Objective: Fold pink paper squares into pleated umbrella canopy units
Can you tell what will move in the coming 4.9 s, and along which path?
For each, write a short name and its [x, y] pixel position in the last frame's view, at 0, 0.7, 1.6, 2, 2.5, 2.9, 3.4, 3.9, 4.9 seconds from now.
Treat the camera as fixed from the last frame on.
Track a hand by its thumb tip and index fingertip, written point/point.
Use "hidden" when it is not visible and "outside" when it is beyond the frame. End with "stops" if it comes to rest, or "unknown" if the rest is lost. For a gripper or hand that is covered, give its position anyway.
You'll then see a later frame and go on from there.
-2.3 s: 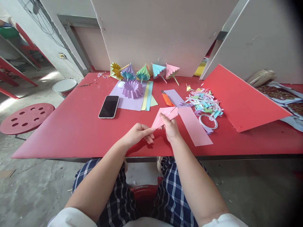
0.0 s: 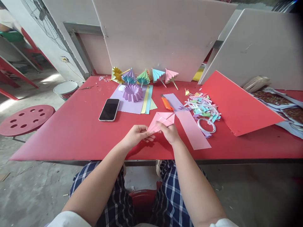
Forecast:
folded pink paper: [161, 120] [158, 120] [156, 126] [156, 132] [152, 132] [151, 132] [152, 133] [151, 133] [155, 133]
left hand: [154, 131]/[153, 135] [152, 126]/[154, 130] [152, 128]/[149, 135] [158, 146]/[156, 132] [146, 138]/[149, 134] [144, 137]/[147, 137] [136, 138]/[144, 137] [130, 143]/[139, 139] [158, 165]/[151, 138]
right hand: [157, 122]/[159, 128] [153, 123]/[154, 125] [159, 122]/[161, 112] [156, 130]/[156, 128] [156, 134]/[151, 130] [155, 135]/[152, 136] [157, 136]/[153, 137] [161, 138]/[153, 136] [163, 138]/[155, 137]

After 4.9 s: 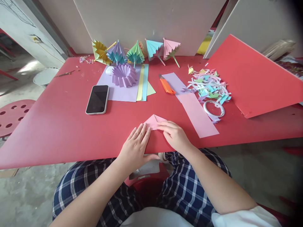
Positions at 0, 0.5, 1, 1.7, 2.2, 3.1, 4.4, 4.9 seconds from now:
folded pink paper: [154, 123] [155, 123] [155, 122] [158, 125] [155, 128] [151, 128] [153, 127] [158, 131]
left hand: [160, 159]/[150, 129] [162, 155]/[152, 128] [165, 158]/[154, 127] [168, 161]/[161, 129] [164, 160]/[152, 131] [145, 141]/[142, 132] [155, 145]/[153, 132] [151, 135]/[153, 134]
right hand: [165, 128]/[155, 128] [163, 131]/[154, 130] [164, 132]/[153, 129] [168, 122]/[159, 118] [159, 125]/[150, 124] [160, 126]/[150, 124] [159, 125]/[149, 121] [157, 123]/[154, 126]

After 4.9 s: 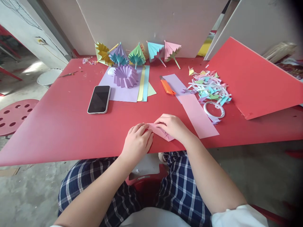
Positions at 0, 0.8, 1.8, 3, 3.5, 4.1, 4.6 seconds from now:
folded pink paper: [158, 131] [151, 130] [141, 129] [134, 129] stops
left hand: [151, 135]/[153, 134] [149, 141]/[152, 132] [138, 134]/[139, 137] [152, 147]/[145, 129] [154, 153]/[143, 130] [148, 154]/[140, 133] [142, 153]/[137, 136]
right hand: [157, 123]/[154, 126] [160, 127]/[151, 126] [149, 129]/[147, 131] [145, 126]/[149, 129] [145, 127]/[149, 129] [145, 127]/[148, 128] [140, 129]/[149, 129]

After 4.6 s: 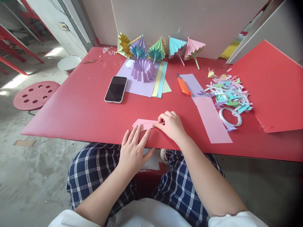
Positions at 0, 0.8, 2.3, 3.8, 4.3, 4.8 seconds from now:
right hand: [152, 124]/[160, 125] [152, 124]/[160, 125] [171, 119]/[172, 122] [170, 120]/[169, 122] [169, 130]/[159, 126] [167, 130]/[160, 125]

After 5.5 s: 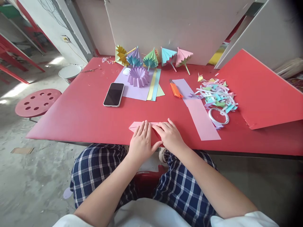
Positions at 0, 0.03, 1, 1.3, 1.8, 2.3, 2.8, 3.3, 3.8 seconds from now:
folded pink paper: [143, 126] [143, 126] [144, 126] [143, 126] [143, 127] [143, 127] [145, 126] [152, 132] [168, 90]
left hand: [162, 142]/[151, 124] [162, 143]/[151, 124] [162, 148]/[152, 127] [160, 145]/[152, 129] [149, 146]/[144, 131] [159, 147]/[150, 126] [158, 150]/[153, 128] [146, 139]/[155, 139] [161, 108]/[160, 104]
right hand: [159, 133]/[153, 126] [159, 132]/[153, 126] [160, 136]/[153, 129] [159, 135]/[152, 129] [160, 134]/[152, 129] [158, 135]/[151, 129] [172, 131]/[164, 126] [161, 136]/[159, 117] [160, 97]/[161, 99]

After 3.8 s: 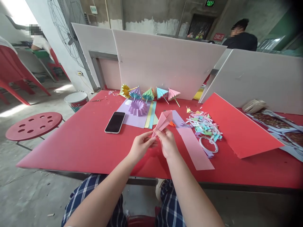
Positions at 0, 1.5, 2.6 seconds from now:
folded pink paper: [162, 122] [151, 139] [154, 138]
left hand: [157, 137]/[156, 133] [149, 139]/[148, 143] [146, 136]/[147, 138]
right hand: [156, 128]/[157, 129] [156, 137]/[155, 139] [161, 135]/[158, 137]

